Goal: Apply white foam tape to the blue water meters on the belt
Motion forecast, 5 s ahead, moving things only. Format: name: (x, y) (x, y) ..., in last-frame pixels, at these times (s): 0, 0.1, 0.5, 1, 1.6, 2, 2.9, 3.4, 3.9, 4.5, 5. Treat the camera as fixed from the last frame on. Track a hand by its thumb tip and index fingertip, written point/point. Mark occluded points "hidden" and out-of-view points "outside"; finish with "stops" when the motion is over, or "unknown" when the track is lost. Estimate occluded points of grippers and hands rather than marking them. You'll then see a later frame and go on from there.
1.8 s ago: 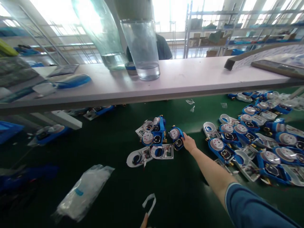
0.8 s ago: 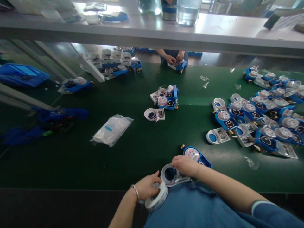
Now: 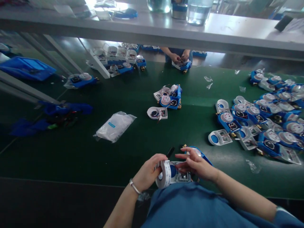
white foam tape roll: (163, 174) (164, 172) (161, 171) (166, 172) (184, 186) (179, 169) (171, 169) (168, 171) (168, 171) (169, 170) (173, 173)
black cylindrical battery: (171, 153) (176, 157) (172, 154) (179, 154) (184, 152) (190, 159) (183, 166) (186, 153) (180, 165) (182, 177) (182, 166)
left hand: (159, 169)/(166, 160) (159, 168)/(166, 158) (165, 167)/(170, 163) (174, 168)/(177, 157) (179, 173)/(186, 166) (172, 163)/(178, 155) (164, 164)/(172, 158) (165, 165)/(173, 161) (167, 164)/(175, 161) (165, 163)/(172, 156) (169, 166)/(177, 157)
right hand: (186, 160)/(183, 153) (182, 160)/(180, 159) (175, 174)/(174, 174) (182, 167)/(179, 156) (191, 152)/(184, 151) (190, 170)/(186, 161) (185, 171)/(180, 165) (190, 152)/(187, 155) (185, 169)/(186, 171) (189, 180)/(185, 174) (188, 169)/(185, 165)

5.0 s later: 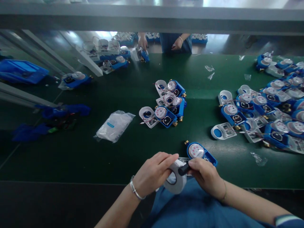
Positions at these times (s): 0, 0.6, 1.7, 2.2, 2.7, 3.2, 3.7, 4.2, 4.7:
white foam tape roll: (175, 178) (188, 177) (184, 167) (181, 172) (180, 175) (180, 174) (180, 174) (180, 172) (161, 150)
black cylindrical battery: (184, 169) (195, 153) hidden hidden hidden hidden hidden hidden hidden
left hand: (170, 169)/(178, 160) (190, 170)/(196, 169) (185, 164)/(191, 163) (182, 169)/(191, 168) (182, 172)/(190, 169) (182, 171)/(189, 167) (181, 171)/(189, 167) (181, 170)/(190, 164) (163, 143)/(163, 134)
right hand: (190, 171)/(187, 168) (199, 156)/(198, 159) (212, 153)/(212, 155) (200, 141)/(197, 140) (189, 148)/(188, 149) (192, 146)/(191, 147) (192, 147)/(190, 147) (196, 145)/(194, 147) (197, 142)/(195, 145)

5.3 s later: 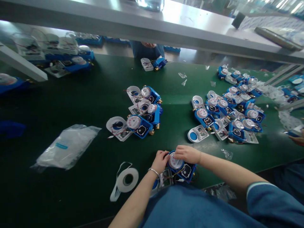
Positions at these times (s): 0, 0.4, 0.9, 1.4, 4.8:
white foam tape roll: (127, 180) (127, 180) (127, 180) (127, 180) (129, 186)
left hand: (169, 156)/(170, 154) (169, 157)/(171, 155) (170, 156)/(170, 154) (160, 167)/(157, 156) (129, 184)/(129, 173)
right hand: (178, 160)/(175, 160) (178, 163)/(176, 163) (178, 182)/(174, 182) (206, 192)/(205, 181) (150, 134)/(152, 134)

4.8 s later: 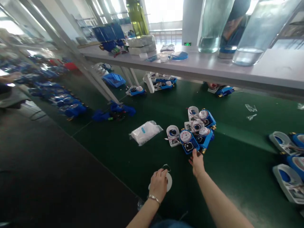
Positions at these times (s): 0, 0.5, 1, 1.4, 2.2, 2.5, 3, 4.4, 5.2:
white foam tape roll: (165, 182) (161, 178) (162, 177) (160, 175) (175, 200) (183, 217) outside (181, 217) (186, 219)
blue water meter with white cover: (189, 142) (188, 142) (187, 147) (211, 188) (221, 191) stops
black cylindrical battery: hidden hidden hidden hidden hidden (214, 200) (210, 204) (204, 208) (201, 206)
left hand: (165, 180)/(168, 171) (159, 176)/(163, 163) (159, 171)/(163, 165) (158, 172)/(161, 165) (178, 199)/(182, 182) (187, 210)/(195, 202) (186, 220)/(199, 220) (181, 203)/(194, 207) (186, 204)/(198, 206)
right hand: (195, 151)/(195, 151) (189, 148)/(196, 149) (191, 155)/(192, 156) (220, 196)/(215, 197) (198, 207)/(199, 196) (208, 197)/(210, 195) (196, 201)/(206, 196) (206, 222)/(202, 201) (207, 217)/(206, 212)

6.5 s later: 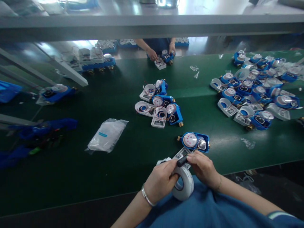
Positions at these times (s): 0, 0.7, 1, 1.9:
white foam tape roll: (182, 184) (168, 163) (158, 157) (175, 145)
black cylindrical battery: (182, 161) (206, 132) (201, 133) hidden
left hand: (175, 174)/(181, 164) (167, 156)/(172, 151) (158, 152)/(160, 149) (181, 143)/(184, 134)
right hand: (191, 163)/(186, 163) (210, 136)/(208, 135) (204, 134)/(202, 134) (201, 133)/(199, 134)

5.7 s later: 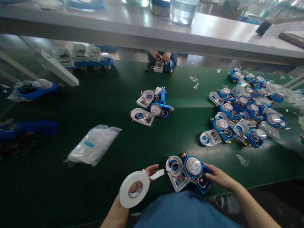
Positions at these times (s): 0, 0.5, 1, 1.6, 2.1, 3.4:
white foam tape roll: (134, 189) (132, 221) outside outside outside (176, 189)
blue water meter with white cover: (198, 173) (205, 178) stops
black cylindrical battery: hidden hidden (175, 185) (170, 182) (177, 186) (190, 200)
left hand: (143, 183)/(151, 175) (146, 214)/(150, 205) outside (184, 224)/(189, 212) outside (168, 182)/(173, 173)
right hand: (207, 173)/(203, 163) (169, 172)/(170, 177) (185, 179)/(176, 189) (189, 184)/(185, 179) (177, 195)/(175, 183) (184, 205)/(183, 197)

